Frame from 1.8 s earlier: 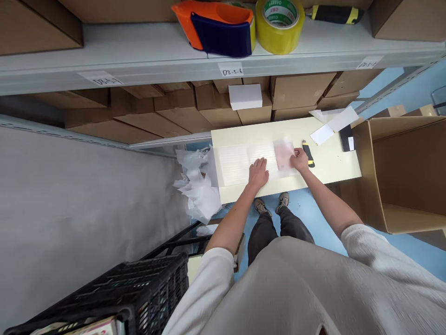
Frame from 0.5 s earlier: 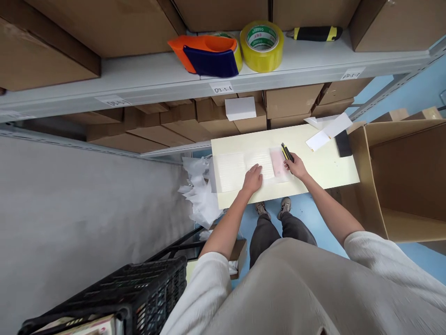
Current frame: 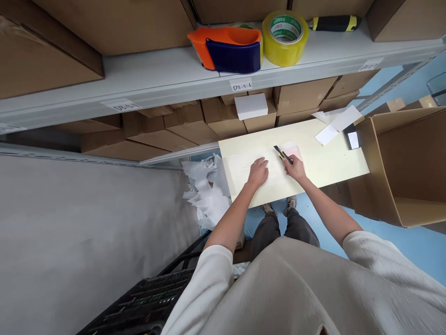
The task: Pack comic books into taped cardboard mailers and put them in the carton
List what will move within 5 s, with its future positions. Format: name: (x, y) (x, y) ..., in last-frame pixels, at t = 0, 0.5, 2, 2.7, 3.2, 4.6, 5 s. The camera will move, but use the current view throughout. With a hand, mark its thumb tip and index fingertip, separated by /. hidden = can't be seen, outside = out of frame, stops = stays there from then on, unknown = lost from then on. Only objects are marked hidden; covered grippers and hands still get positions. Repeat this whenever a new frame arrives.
black and yellow utility knife: (284, 156) (272, 157) (274, 172) (277, 185) (279, 187) (290, 197) (310, 181)
left hand: (184, 166)/(187, 159) (185, 163)/(186, 151) (183, 161)/(184, 147) (187, 170)/(184, 156) (187, 174)/(184, 160) stops
right hand: (202, 156)/(204, 159) (193, 161)/(193, 161) (192, 175)/(194, 174) (197, 187)/(198, 185) (198, 192)/(200, 189) (206, 201)/(207, 197) (214, 182)/(213, 186)

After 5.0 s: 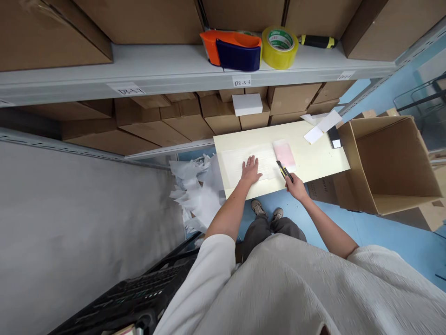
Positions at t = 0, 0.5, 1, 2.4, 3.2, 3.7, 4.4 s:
black and yellow utility knife: (286, 172) (288, 168) (303, 143) (295, 60) stops
translucent white wrapping sheet: (274, 158) (274, 158) (274, 158) (274, 158) (259, 151) (258, 148) (255, 142)
white wrapping sheet offcut: (238, 167) (238, 167) (238, 167) (238, 167) (228, 161) (226, 161) (221, 159)
left hand: (179, 172)/(177, 157) (179, 173)/(177, 157) (177, 172)/(174, 157) (176, 173)/(174, 158) (176, 157)/(171, 147) (175, 157)/(168, 146) (169, 166)/(159, 156)
right hand: (204, 174)/(204, 178) (210, 171)/(210, 172) (232, 138)/(226, 144) (206, 134)/(197, 128) (185, 158)/(184, 147) stops

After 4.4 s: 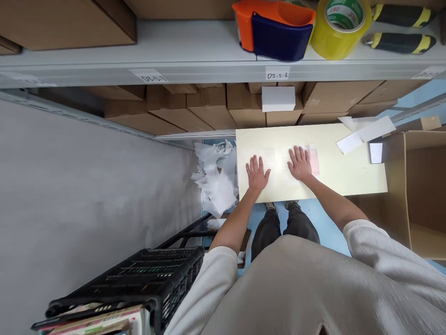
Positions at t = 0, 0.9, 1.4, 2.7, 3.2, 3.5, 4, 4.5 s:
small pink comic book: (313, 162) (313, 162) (313, 162) (313, 162) (319, 150) (310, 161) (308, 166) (295, 163)
translucent white wrapping sheet: (300, 163) (281, 142) (281, 142) (273, 143) (304, 155) (309, 162) (319, 164) (305, 163)
white wrapping sheet offcut: (247, 170) (223, 157) (200, 161) (191, 174) (215, 187) stops
left hand: (188, 167)/(179, 154) (141, 176)/(146, 171) (114, 190)/(116, 186) (137, 187)/(134, 182) (154, 159)/(156, 150) (192, 155)/(196, 148) (218, 163)/(220, 156) (197, 156)/(199, 154)
right hand: (207, 161)/(208, 147) (199, 163)/(195, 150) (191, 162)/(188, 152) (199, 158)/(196, 146) (223, 157)/(221, 147) (234, 158)/(233, 150) (234, 157)/(233, 154) (223, 156)/(222, 154)

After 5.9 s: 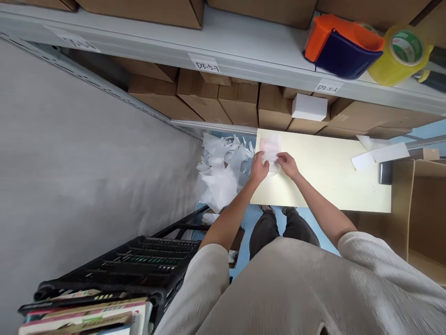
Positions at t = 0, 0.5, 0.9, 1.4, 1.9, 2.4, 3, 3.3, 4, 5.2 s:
small pink comic book: (270, 151) (271, 148) (290, 153) (220, 78) stops
translucent white wrapping sheet: (270, 152) (271, 149) (289, 154) (220, 78) stops
left hand: (184, 160)/(184, 150) (184, 158)/(185, 150) (189, 165)/(190, 158) (192, 188)/(187, 178) (169, 264)/(159, 255) outside outside outside outside outside
right hand: (196, 158)/(195, 154) (197, 157)/(195, 154) (206, 165)/(204, 161) (209, 186)/(205, 183) (178, 252)/(173, 245) outside outside outside outside (202, 288)/(197, 265)

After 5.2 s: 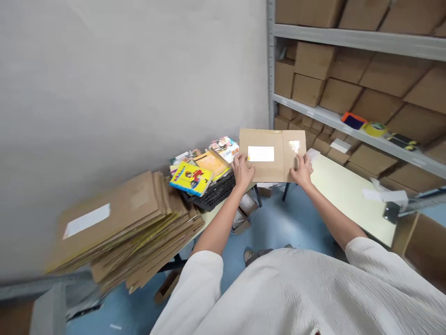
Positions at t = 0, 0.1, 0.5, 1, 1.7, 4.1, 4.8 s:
cardboard mailer box with white label: (272, 155) (293, 164) (335, 193) (328, 210) (327, 203) (346, 186) (344, 188)
left hand: (170, 165)/(167, 154) (185, 165)/(183, 155) (219, 167)/(221, 159) (230, 172)/(234, 167) (232, 172)/(234, 168) (251, 162)/(251, 155) (250, 163)/(251, 154)
right hand: (211, 168)/(215, 153) (223, 172)/(229, 158) (253, 184)/(260, 176) (256, 194)/(264, 191) (261, 192)/(264, 191) (282, 166)/(285, 162) (278, 167)/(284, 163)

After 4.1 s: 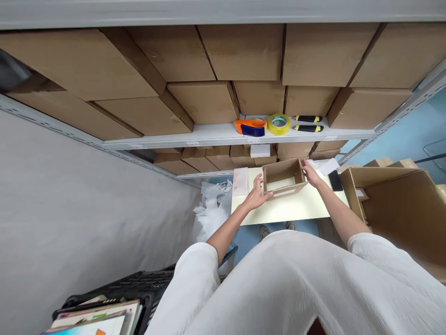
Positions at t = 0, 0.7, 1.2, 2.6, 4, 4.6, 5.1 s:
cardboard mailer box with white label: (284, 178) (283, 180) (283, 184) (282, 173) (282, 184) (283, 187) (283, 187)
orange and blue tape dispenser: (250, 128) (250, 128) (250, 128) (251, 116) (286, 170) (286, 172) (282, 173)
left hand: (191, 191)/(185, 178) (191, 190)/(184, 175) (191, 189)/(179, 168) (186, 182)/(187, 176) (184, 177)/(186, 175) (191, 168)/(190, 174) (184, 169)/(185, 173)
right hand: (218, 167)/(218, 156) (218, 172)/(218, 162) (216, 175)/(216, 166) (179, 137)/(174, 130) (210, 181)/(207, 171) (209, 182)/(207, 172) (204, 182)/(205, 175)

